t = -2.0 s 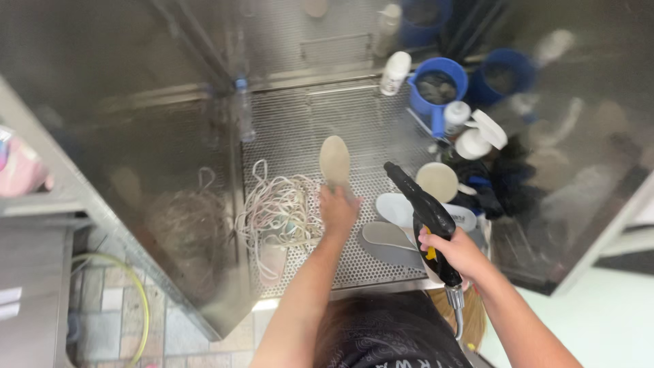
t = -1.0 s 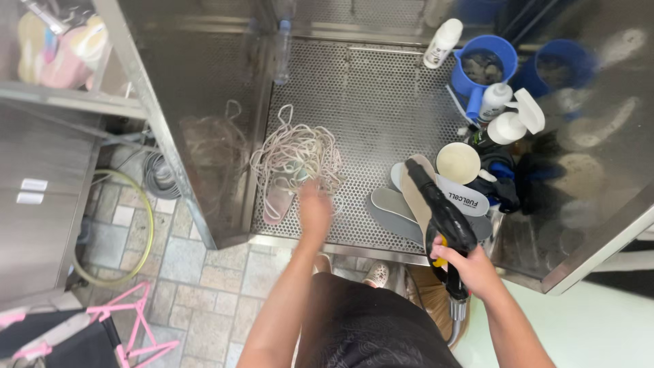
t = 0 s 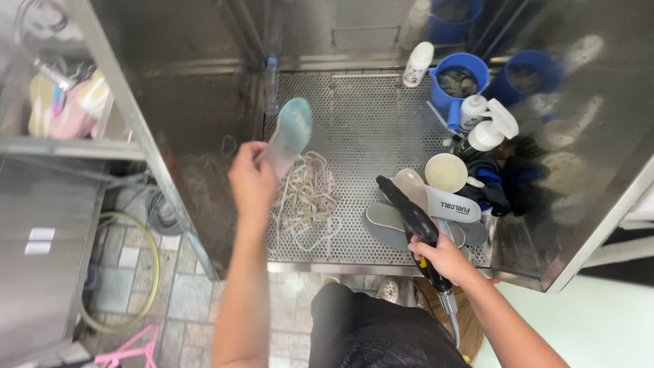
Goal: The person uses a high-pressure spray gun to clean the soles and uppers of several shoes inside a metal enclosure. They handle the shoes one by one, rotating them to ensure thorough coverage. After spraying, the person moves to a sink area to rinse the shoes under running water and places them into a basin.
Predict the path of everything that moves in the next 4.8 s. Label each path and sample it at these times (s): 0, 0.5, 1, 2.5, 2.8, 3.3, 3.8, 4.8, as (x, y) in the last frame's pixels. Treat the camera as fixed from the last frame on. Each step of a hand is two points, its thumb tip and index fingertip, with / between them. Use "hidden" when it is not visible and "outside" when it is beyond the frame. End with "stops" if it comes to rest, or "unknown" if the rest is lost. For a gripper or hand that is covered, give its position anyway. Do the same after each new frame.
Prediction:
black spray gun: (417, 223) (389, 209) (376, 182) (371, 185) (377, 193) (397, 191) (406, 201) (362, 166)
pink and blue insole: (288, 138) (344, 148) (346, 153) (343, 151) (342, 152) (346, 153) (335, 157) (333, 143)
left hand: (260, 163)/(262, 150) (354, 210)/(350, 182) (351, 205)/(354, 185) (350, 208)/(357, 188) (348, 210)/(357, 189) (354, 174)/(362, 157) (349, 150)/(352, 144) (352, 195)/(358, 177)
right hand: (412, 246)/(413, 246) (382, 229)/(386, 236) (370, 203)/(376, 213) (365, 203)/(374, 214) (371, 207)/(378, 217) (385, 209)/(386, 209) (396, 223)/(397, 217) (353, 182)/(360, 195)

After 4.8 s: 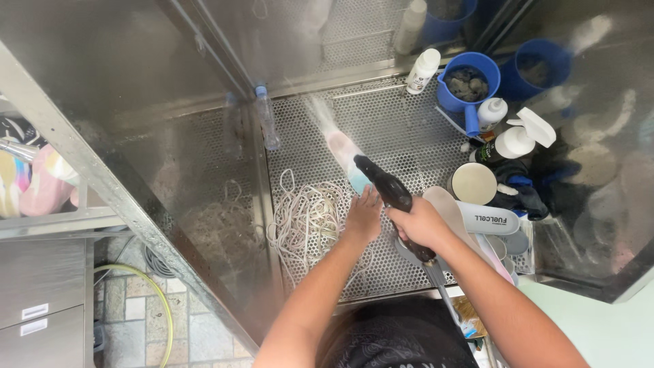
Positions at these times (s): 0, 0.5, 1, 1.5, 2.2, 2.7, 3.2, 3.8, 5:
black spray gun: (394, 194) (396, 193) (397, 196) (400, 200) (406, 200) (456, 227) (493, 259) (416, 231) (523, 226)
pink and blue insole: (349, 164) (350, 161) (350, 161) (352, 163) (358, 167) (349, 183) (361, 182) (364, 199) (427, 226)
left hand: (376, 215)/(379, 195) (374, 215)/(380, 192) (373, 215)/(379, 192) (374, 215)/(380, 193) (374, 217)/(380, 193) (356, 218)/(335, 192) (356, 198)/(352, 197) (362, 221)/(360, 227) (443, 252)/(439, 244)
right hand: (387, 213)/(398, 226) (390, 212)/(401, 225) (391, 213)/(400, 224) (395, 217)/(406, 229) (396, 216)/(401, 221) (450, 249)/(447, 245) (483, 285)/(481, 279) (406, 247)/(417, 261) (513, 250)/(505, 242)

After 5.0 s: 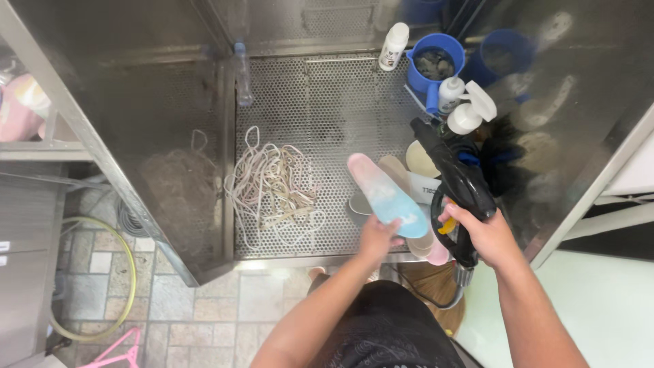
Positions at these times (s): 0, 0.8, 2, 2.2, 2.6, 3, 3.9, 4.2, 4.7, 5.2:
black spray gun: (462, 186) (331, 147) hidden hidden hidden hidden hidden hidden hidden hidden
pink and blue insole: (386, 195) (391, 179) hidden hidden hidden hidden hidden hidden hidden hidden
pink sneaker: (18, 114) (18, 114) (18, 114) (18, 114) (18, 114) (42, 112) outside outside outside outside
white, blue and pink sneaker: (31, 94) (31, 94) (31, 94) (31, 94) (31, 94) (38, 83) (58, 81) (48, 66) (25, 45) (33, 58)
left hand: (398, 219)/(396, 212) (278, 315)/(279, 313) (134, 289)/(137, 288) (121, 258)/(122, 259) (86, 185)/(87, 185) (99, 134)/(85, 131) (36, 148)/(20, 126) (19, 122)/(5, 120) (4, 113)/outside outside
right hand: (450, 207)/(446, 202) (324, 172)/(336, 153) (247, 245)/(255, 242) (196, 203)/(206, 203) (116, 132)/(118, 118) (108, 118)/(96, 93) (111, 101)/(103, 79) (109, 97)/(92, 71) (90, 89)/(72, 52) (73, 91)/(89, 71)

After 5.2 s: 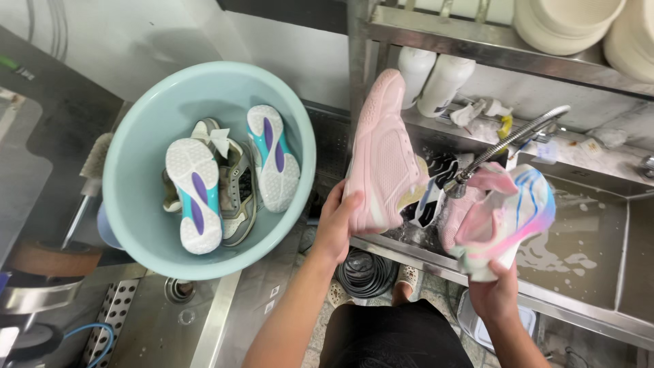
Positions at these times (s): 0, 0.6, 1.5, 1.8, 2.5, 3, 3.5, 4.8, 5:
pink sneaker: (383, 158) (206, 105) (168, 163) stops
white, blue and pink sneaker: (506, 220) (316, 138) (201, 133) stops
white, blue and pink sneaker: (351, 174) (351, 174) (357, 159) (366, 181) (371, 127) (364, 162) (254, 156) (53, 108) (91, 198)
pink sneaker: (457, 217) (457, 217) (419, 195) (419, 208) (463, 213) (472, 214) (400, 174) (133, 121) (133, 121)
left hand: (358, 195)/(357, 180) (229, 140)/(205, 138) (335, 186)/(329, 175) (362, 223)/(339, 200) (365, 178)/(343, 151) (344, 191)/(358, 184) (278, 210)/(251, 173) (116, 148)/(71, 133) (166, 164)/(154, 159)
right hand: (493, 262)/(496, 228) (343, 208)/(353, 156) (392, 223)/(431, 202) (401, 224)/(435, 204) (440, 245)/(476, 221) (444, 254)/(490, 227) (378, 240)/(423, 186) (260, 150)/(246, 136) (355, 194)/(354, 188)

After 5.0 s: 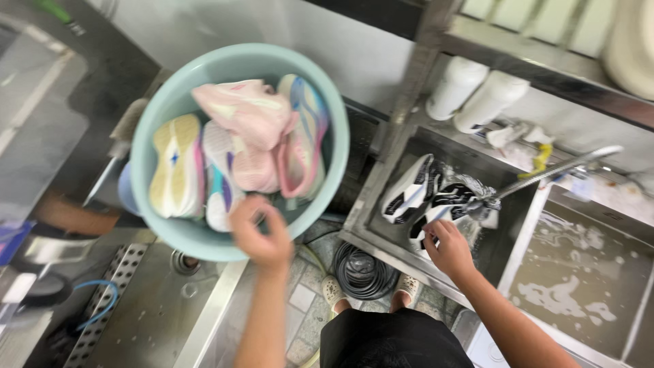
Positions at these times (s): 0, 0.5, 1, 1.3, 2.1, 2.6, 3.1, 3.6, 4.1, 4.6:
pink sneaker: (255, 166) (255, 166) (255, 166) (255, 166) (255, 166) (255, 166) (255, 166) (255, 166) (331, 190) (335, 263)
white, blue and pink sneaker: (301, 135) (301, 135) (301, 135) (301, 135) (301, 135) (301, 135) (301, 135) (301, 135) (379, 105) (367, 165)
white, blue and pink sneaker: (178, 167) (178, 167) (178, 167) (178, 167) (178, 167) (178, 167) (178, 167) (178, 167) (234, 186) (232, 257)
pink sneaker: (245, 111) (245, 111) (245, 111) (245, 111) (245, 111) (245, 111) (245, 111) (245, 111) (330, 92) (335, 173)
white sneaker with black sole: (409, 188) (415, 196) (387, 198) (396, 183) (413, 181) (393, 228) (198, 156) (234, 125) (265, 134) (274, 197)
white sneaker with black sole: (446, 210) (441, 221) (434, 219) (428, 215) (479, 192) (462, 201) (318, 148) (322, 134) (354, 137) (363, 210)
light teal plastic basin: (240, 151) (240, 151) (240, 151) (240, 151) (240, 151) (240, 151) (240, 151) (240, 151) (317, 160) (322, 224)
left hand: (268, 205)/(260, 200) (394, 236)/(386, 207) (389, 227)/(356, 215) (397, 218)/(361, 205) (410, 222)/(379, 196) (385, 281)/(354, 237) (245, 209)/(184, 197) (220, 193)/(198, 183) (210, 210)/(208, 207) (212, 297)/(202, 294)
right hand: (427, 237)/(427, 230) (421, 238)/(426, 240) (424, 242)/(418, 243) (424, 235)/(415, 235) (483, 218)/(468, 206) (474, 246)/(481, 200) (352, 209)/(367, 150) (396, 138)/(395, 119) (417, 108)/(414, 107) (390, 139)/(393, 139)

